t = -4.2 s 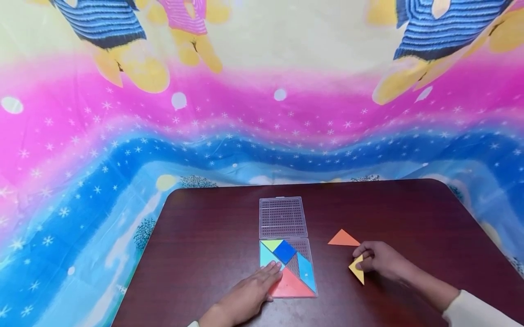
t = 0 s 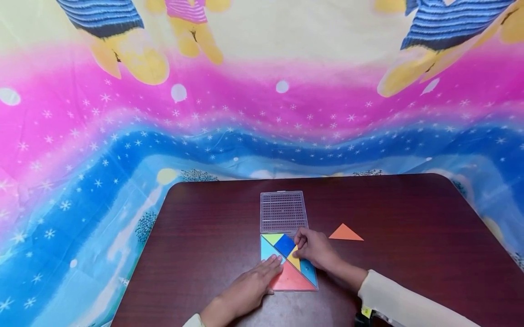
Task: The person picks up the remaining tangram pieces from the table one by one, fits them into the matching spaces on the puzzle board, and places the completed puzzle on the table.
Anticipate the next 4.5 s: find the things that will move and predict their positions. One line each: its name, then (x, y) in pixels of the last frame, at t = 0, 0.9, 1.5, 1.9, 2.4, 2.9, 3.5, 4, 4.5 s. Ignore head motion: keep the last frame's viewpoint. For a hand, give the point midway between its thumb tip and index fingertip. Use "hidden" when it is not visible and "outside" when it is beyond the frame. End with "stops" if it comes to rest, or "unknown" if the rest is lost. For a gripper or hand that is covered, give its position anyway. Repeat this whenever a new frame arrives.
orange tangram triangle: (346, 233) (346, 233) (346, 233) (346, 233) (346, 233) (342, 235) (339, 236) (324, 231) (314, 228)
right hand: (297, 252) (297, 251) (297, 251) (298, 250) (334, 229) (345, 233) (343, 230) (328, 227) (317, 224)

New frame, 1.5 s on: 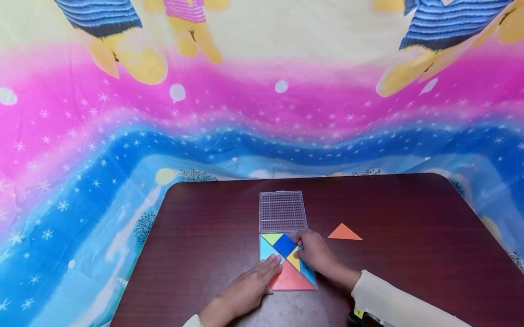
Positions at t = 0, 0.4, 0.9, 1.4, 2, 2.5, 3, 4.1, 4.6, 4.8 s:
orange tangram triangle: (344, 233) (344, 233) (344, 233) (341, 235) (338, 235) (323, 230) (313, 228) (300, 238) stops
right hand: (296, 251) (297, 250) (334, 229) (344, 233) (342, 229) (328, 227) (316, 224) (302, 234) stops

